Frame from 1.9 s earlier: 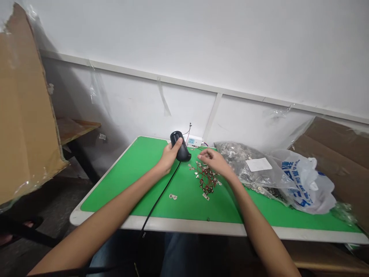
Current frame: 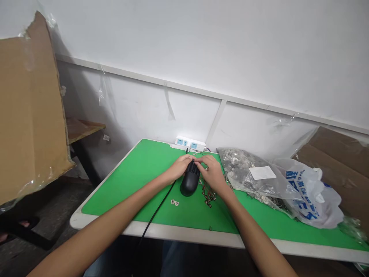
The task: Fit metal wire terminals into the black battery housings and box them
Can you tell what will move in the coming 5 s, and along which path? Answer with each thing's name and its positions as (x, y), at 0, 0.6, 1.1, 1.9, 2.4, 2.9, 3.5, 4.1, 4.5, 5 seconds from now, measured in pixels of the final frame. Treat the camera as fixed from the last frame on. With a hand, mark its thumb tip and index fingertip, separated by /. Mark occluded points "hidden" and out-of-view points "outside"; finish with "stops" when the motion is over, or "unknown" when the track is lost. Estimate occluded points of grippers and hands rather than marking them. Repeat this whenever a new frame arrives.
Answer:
black battery housing: (190, 178) (188, 177) (188, 178) (194, 169) (195, 170) (195, 170) (193, 172) (198, 161) (209, 150) (185, 146)
left hand: (195, 157)/(196, 161) (194, 156)/(195, 159) (195, 157)/(196, 161) (199, 167)/(202, 162) (199, 169)/(203, 163) (198, 168)/(202, 162) (197, 169)/(202, 165) (189, 160)/(192, 150) (205, 166)/(203, 174) (190, 148)/(190, 150)
right hand: (196, 162)/(193, 163) (198, 161)/(198, 161) (198, 162)/(198, 165) (201, 168)/(199, 169) (202, 168)/(201, 171) (202, 168)/(201, 171) (200, 168)/(199, 173) (209, 156)/(209, 164) (229, 147)/(218, 152) (193, 161)/(189, 158)

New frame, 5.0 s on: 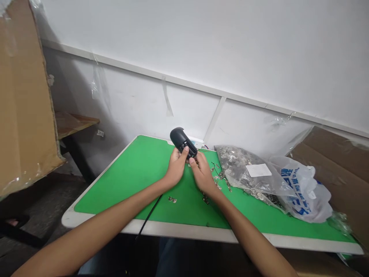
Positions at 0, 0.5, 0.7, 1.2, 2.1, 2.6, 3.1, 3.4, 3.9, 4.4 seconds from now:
black battery housing: (183, 143) (193, 146) (192, 146) (192, 146) (181, 142) (189, 144) (198, 151) (198, 151) stops
left hand: (189, 145)/(188, 148) (194, 156)/(191, 154) (193, 156)/(191, 153) (192, 156)/(191, 151) (184, 145)/(182, 148) (198, 150)/(192, 147) (206, 162)/(202, 156) (207, 164)/(201, 157) (206, 165)/(202, 158) (197, 154)/(198, 159)
right hand: (191, 159)/(188, 155) (196, 166)/(191, 163) (195, 167)/(190, 164) (194, 167)/(189, 164) (201, 156)/(204, 167) (205, 166)/(207, 175) (205, 169)/(197, 180) (204, 168)/(195, 180) (203, 169)/(193, 181) (214, 158)/(205, 161)

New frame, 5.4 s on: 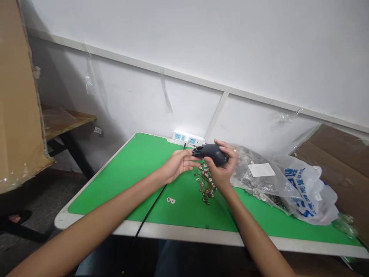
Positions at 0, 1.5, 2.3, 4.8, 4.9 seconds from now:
black battery housing: (210, 154) (197, 159) (184, 163) (170, 158) (171, 158)
left hand: (193, 151)/(196, 154) (191, 155)/(197, 151) (183, 141)/(188, 143) (169, 139)/(173, 142) (170, 140)/(174, 143)
right hand: (207, 157)/(220, 149) (190, 165)/(194, 160) (203, 155)/(198, 160) (159, 191)/(153, 180) (160, 190)/(154, 180)

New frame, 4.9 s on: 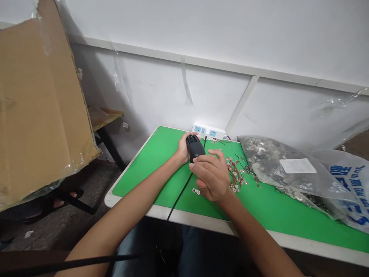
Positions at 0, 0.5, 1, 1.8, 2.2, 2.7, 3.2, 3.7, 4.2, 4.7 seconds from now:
black battery housing: (195, 149) (197, 141) (202, 146) (218, 165) (198, 169) (120, 181) (180, 166) (154, 155) (147, 156) (151, 156)
left hand: (191, 131)/(196, 134) (186, 125)/(189, 129) (202, 149)/(186, 137) (204, 182)/(198, 170) (179, 183)/(169, 175) (106, 200)/(95, 196) (169, 172)/(162, 172) (147, 163)/(143, 174) (139, 169)/(133, 178) (141, 172)/(135, 179)
right hand: (191, 179)/(184, 169) (220, 146)/(218, 151) (233, 136)/(218, 136) (233, 139)/(211, 152) (222, 138)/(203, 142) (195, 156)/(191, 150) (190, 171)/(183, 161) (172, 197)/(177, 180) (173, 179)/(175, 178) (170, 174)/(177, 175)

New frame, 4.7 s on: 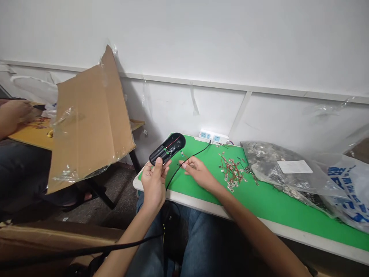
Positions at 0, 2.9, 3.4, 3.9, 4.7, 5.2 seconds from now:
black battery housing: hidden hidden hidden outside (234, 153) (228, 147)

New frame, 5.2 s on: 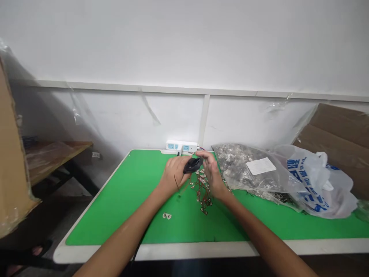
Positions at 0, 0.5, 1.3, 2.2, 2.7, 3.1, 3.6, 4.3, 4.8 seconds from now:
black battery housing: (194, 165) (194, 176) (185, 168) (177, 156) (179, 156) (178, 154) (187, 164) (190, 166) (191, 168)
wire with metal terminal: hidden hidden hidden hidden (205, 177) (204, 170) (196, 161) hidden hidden
left hand: (190, 170)/(192, 158) (193, 180)/(197, 162) (188, 171)/(186, 159) (180, 159)/(174, 149) (182, 160)/(175, 149) (181, 159)/(175, 149) (191, 164)/(191, 158) (190, 162)/(192, 165) (192, 163)/(193, 167)
right hand: (214, 161)/(199, 155) (199, 164)/(190, 160) (192, 180)/(192, 182) (204, 172)/(202, 173) (204, 183)/(203, 185) (205, 169)/(205, 173) (198, 163)/(195, 165) (197, 168)/(197, 170) (197, 169)/(198, 170)

